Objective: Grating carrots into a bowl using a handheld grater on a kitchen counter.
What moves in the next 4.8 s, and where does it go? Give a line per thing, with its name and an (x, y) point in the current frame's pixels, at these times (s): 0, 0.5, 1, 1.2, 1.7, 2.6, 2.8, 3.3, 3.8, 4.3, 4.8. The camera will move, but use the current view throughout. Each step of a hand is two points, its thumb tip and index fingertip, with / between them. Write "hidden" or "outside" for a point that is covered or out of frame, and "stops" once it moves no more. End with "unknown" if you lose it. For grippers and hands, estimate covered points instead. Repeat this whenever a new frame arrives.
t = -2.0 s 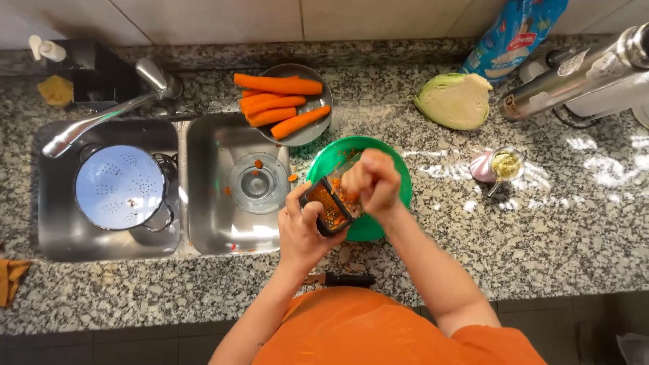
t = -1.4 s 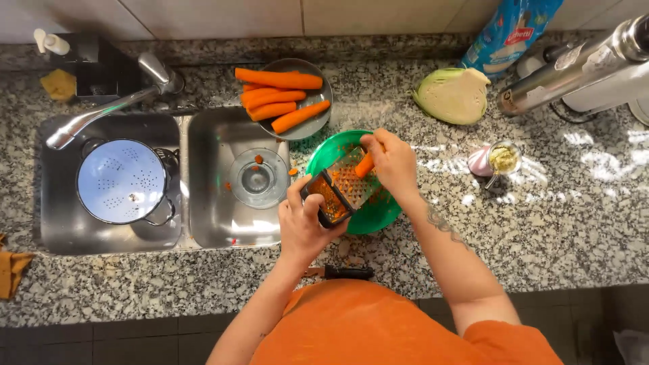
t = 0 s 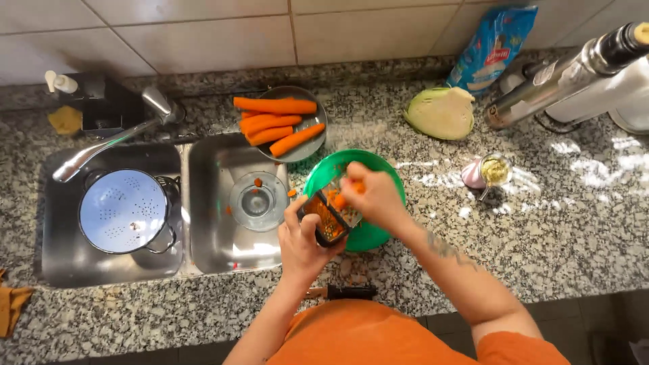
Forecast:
short peeled carrot: (349, 194) (357, 184) (369, 186) (364, 192) (357, 191) (350, 179) (356, 172) (357, 186) (348, 195) (340, 198) (344, 186)
right hand: (338, 189)/(349, 190) (348, 175)/(357, 178) (361, 179)/(370, 181) (355, 182)/(364, 185) (353, 178)/(361, 181) (346, 166)/(354, 171) (352, 165)/(360, 167) (347, 182)/(360, 186) (338, 187)/(351, 198) (330, 192)/(345, 203) (345, 177)/(358, 189)

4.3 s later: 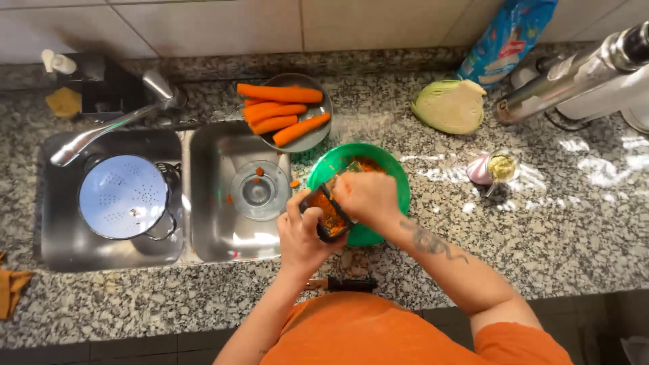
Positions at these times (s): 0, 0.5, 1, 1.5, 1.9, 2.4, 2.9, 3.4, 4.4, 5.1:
short peeled carrot: (346, 190) (350, 178) (355, 181) (359, 183) (359, 181) hidden hidden hidden hidden hidden
right hand: (336, 183)/(350, 195) (352, 169)/(364, 181) (361, 170)/(370, 185) (358, 174)/(368, 178) (363, 174)/(373, 189) (364, 173)/(375, 188) (353, 172)/(368, 189) (350, 176)/(365, 192) (349, 181)/(364, 196) (353, 180)/(369, 195)

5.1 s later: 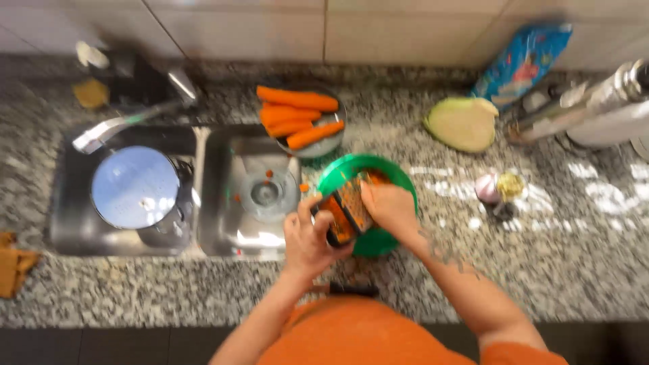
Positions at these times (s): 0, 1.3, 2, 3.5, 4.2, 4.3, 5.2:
whole peeled carrot: (315, 134) (315, 127) (409, 190) (369, 199) (385, 193) (387, 193) (380, 188)
right hand: (360, 187)/(374, 203) (329, 131)/(319, 120) (390, 187)/(392, 181) (353, 195)/(369, 198) (373, 208)/(384, 186) (377, 205)/(384, 182) (357, 195)/(372, 206)

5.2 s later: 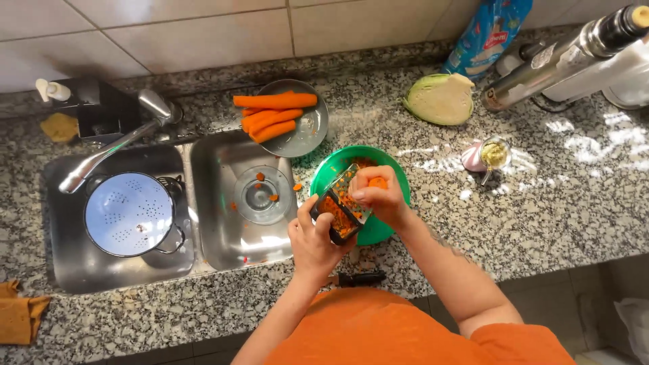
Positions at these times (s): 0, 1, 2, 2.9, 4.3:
metal box grater with black handle: (342, 207) (345, 208) (371, 220) (335, 207) (341, 214)
whole peeled carrot: (373, 186) (380, 176) (441, 181) (384, 200) (368, 188)
left hand: (353, 232)/(330, 222) (353, 233)/(330, 226) (376, 249)/(362, 229) (351, 236)/(316, 223) (351, 239)/(328, 234)
right hand: (352, 196)/(368, 203) (369, 172)/(377, 180) (437, 174)/(445, 170) (378, 205)/(384, 202) (355, 185)/(366, 187)

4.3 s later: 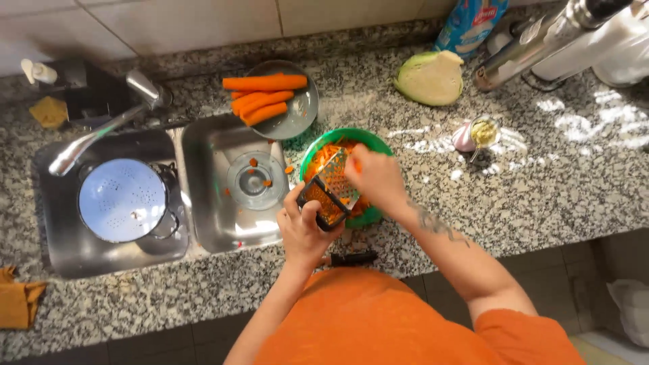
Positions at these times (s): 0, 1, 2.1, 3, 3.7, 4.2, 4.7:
whole peeled carrot: (357, 166) hidden (349, 163) (342, 172) (351, 159) stops
right hand: (344, 164)/(355, 166) (326, 170)/(344, 167) (340, 163)/(351, 162) (329, 173)/(339, 171) (342, 158)/(353, 159) stops

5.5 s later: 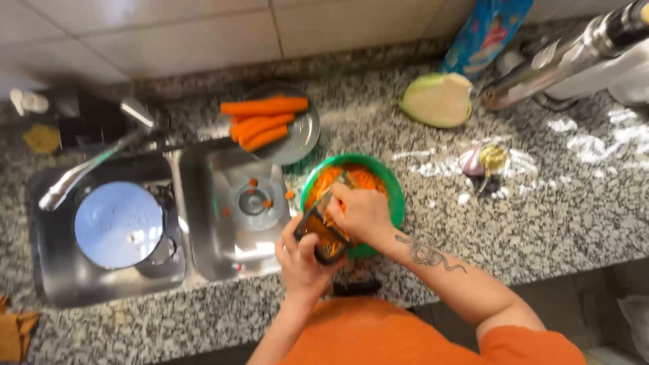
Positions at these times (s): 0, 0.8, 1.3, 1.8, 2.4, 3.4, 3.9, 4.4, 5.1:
right hand: (333, 202)/(344, 205) (332, 189)/(346, 198) (332, 193)/(348, 200) (328, 200)/(341, 208) (335, 200)/(356, 208) (350, 179)/(361, 194) (341, 185)/(357, 193) (338, 196)/(361, 207) (339, 201)/(360, 212)

